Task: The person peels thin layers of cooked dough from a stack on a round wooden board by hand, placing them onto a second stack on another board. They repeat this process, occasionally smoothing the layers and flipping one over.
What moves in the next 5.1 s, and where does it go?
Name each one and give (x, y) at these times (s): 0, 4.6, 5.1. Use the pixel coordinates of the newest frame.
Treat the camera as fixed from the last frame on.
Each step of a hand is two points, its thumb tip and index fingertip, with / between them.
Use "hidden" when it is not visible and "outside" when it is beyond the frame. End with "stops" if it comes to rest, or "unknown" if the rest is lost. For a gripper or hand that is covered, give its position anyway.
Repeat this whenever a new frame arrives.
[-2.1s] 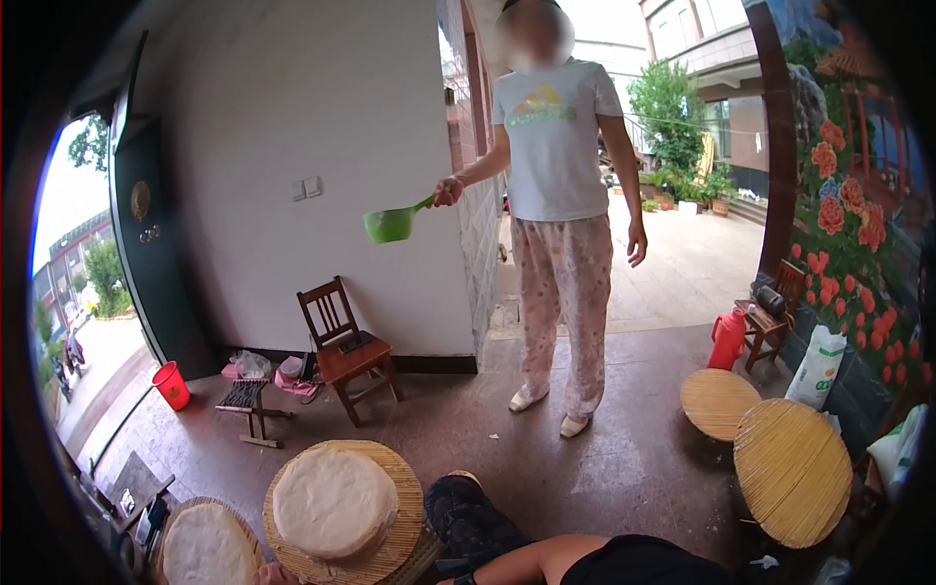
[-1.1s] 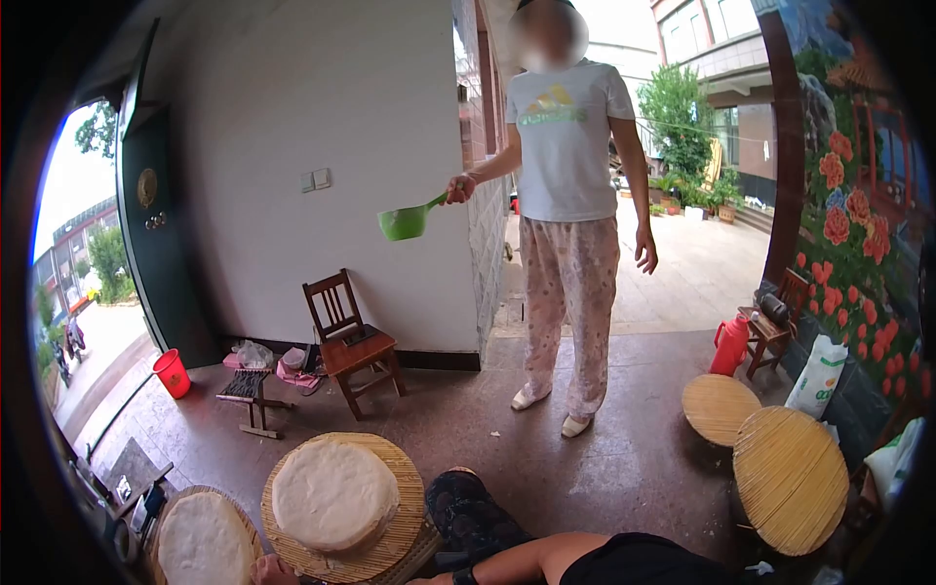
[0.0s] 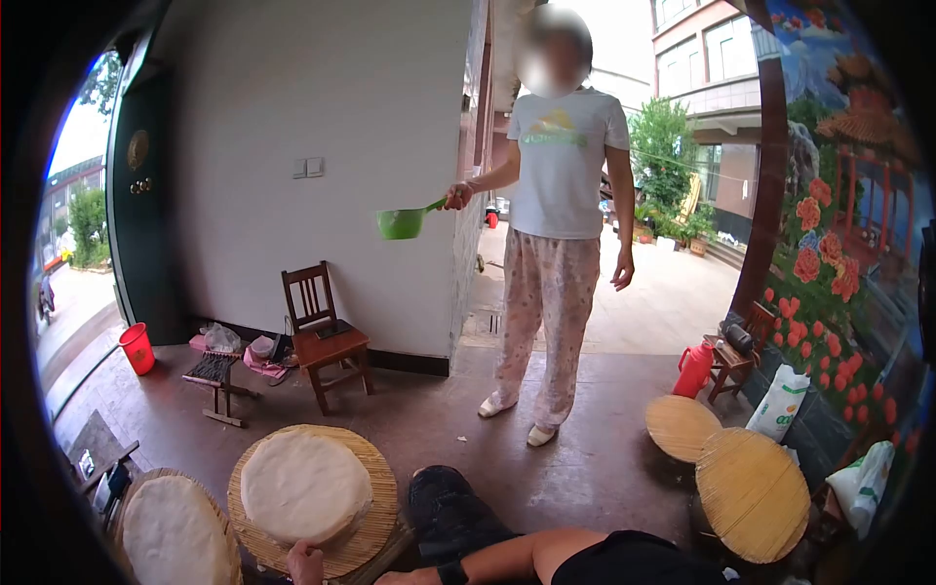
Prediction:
left hand: (319, 552)/(316, 546) (353, 552)/(346, 544) unknown

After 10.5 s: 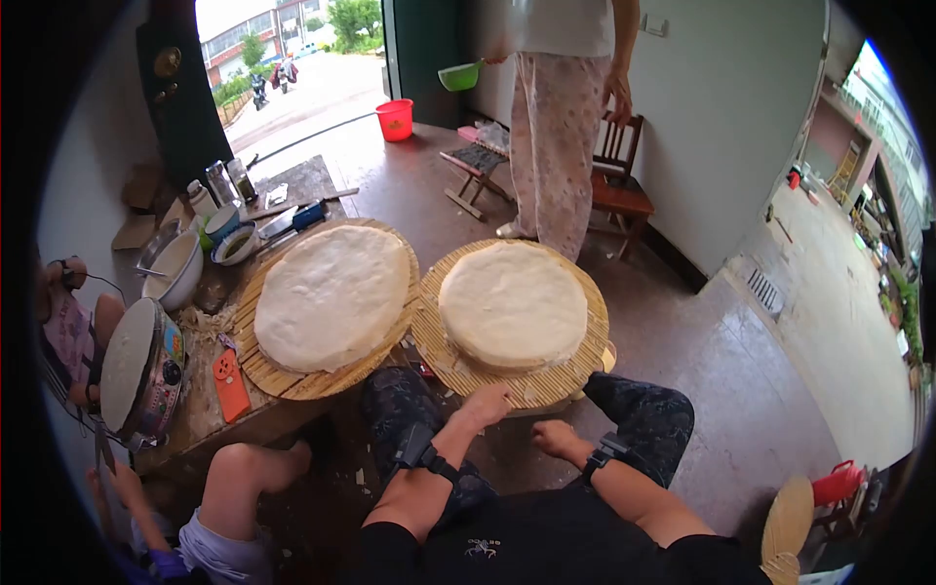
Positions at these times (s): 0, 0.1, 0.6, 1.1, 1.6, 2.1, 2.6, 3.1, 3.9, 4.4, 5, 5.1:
left hand: (504, 402)/(507, 394) (500, 392)/(502, 383) (500, 394)/(498, 382) (492, 409)/(490, 398) (488, 418)/(486, 408) (515, 478)/(515, 467) (516, 475)/(517, 469) (512, 471)/(515, 464) (519, 474)/(520, 469) stops
right hand: (537, 439)/(535, 435) (542, 417)/(542, 414) (556, 346)/(557, 329) (543, 370)/(544, 344) (534, 380)/(533, 366) (516, 406)/(514, 400) (510, 435)/(505, 427) (517, 452)/(517, 445) stops

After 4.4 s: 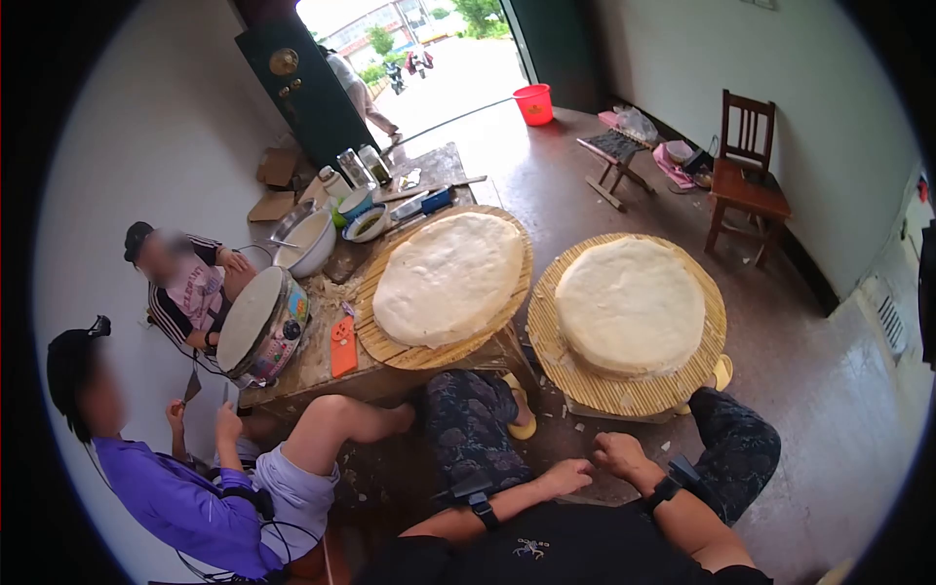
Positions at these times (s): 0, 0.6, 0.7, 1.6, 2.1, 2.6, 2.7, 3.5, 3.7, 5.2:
left hand: (590, 480)/(593, 473) (587, 480)/(591, 475) (588, 480)/(592, 475) (588, 482)/(591, 477) (591, 477)/(595, 472) (563, 351)/(561, 339) (564, 338)/(560, 326) (562, 318)/(557, 312) (557, 316)/(557, 309) (554, 310)/(552, 308)

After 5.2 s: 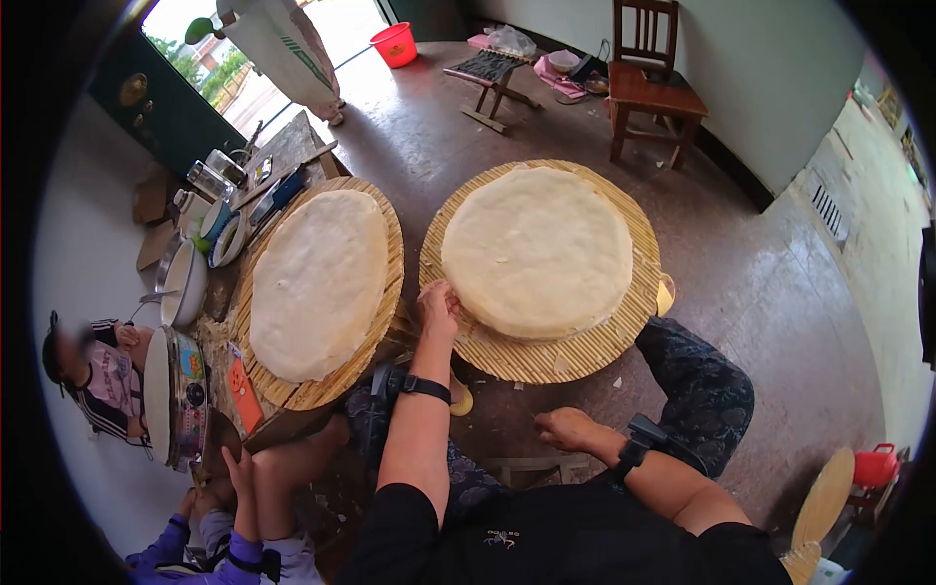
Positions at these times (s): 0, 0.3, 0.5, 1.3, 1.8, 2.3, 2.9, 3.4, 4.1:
left hand: (447, 282)/(444, 279) (449, 284)/(446, 277) (460, 288)/(449, 278) (489, 324)/(480, 298) (508, 342)/(505, 321) (495, 344)/(494, 322) (502, 341)/(504, 322) (519, 344)/(519, 323) (522, 345)/(521, 324)
right hand: (545, 438)/(540, 426) (544, 438)/(542, 428) (543, 437)/(541, 428) (549, 435)/(547, 424) (559, 435)/(560, 425) (562, 438)/(565, 429) (560, 439)/(563, 431) (554, 438)/(556, 428) (553, 436)/(556, 430)

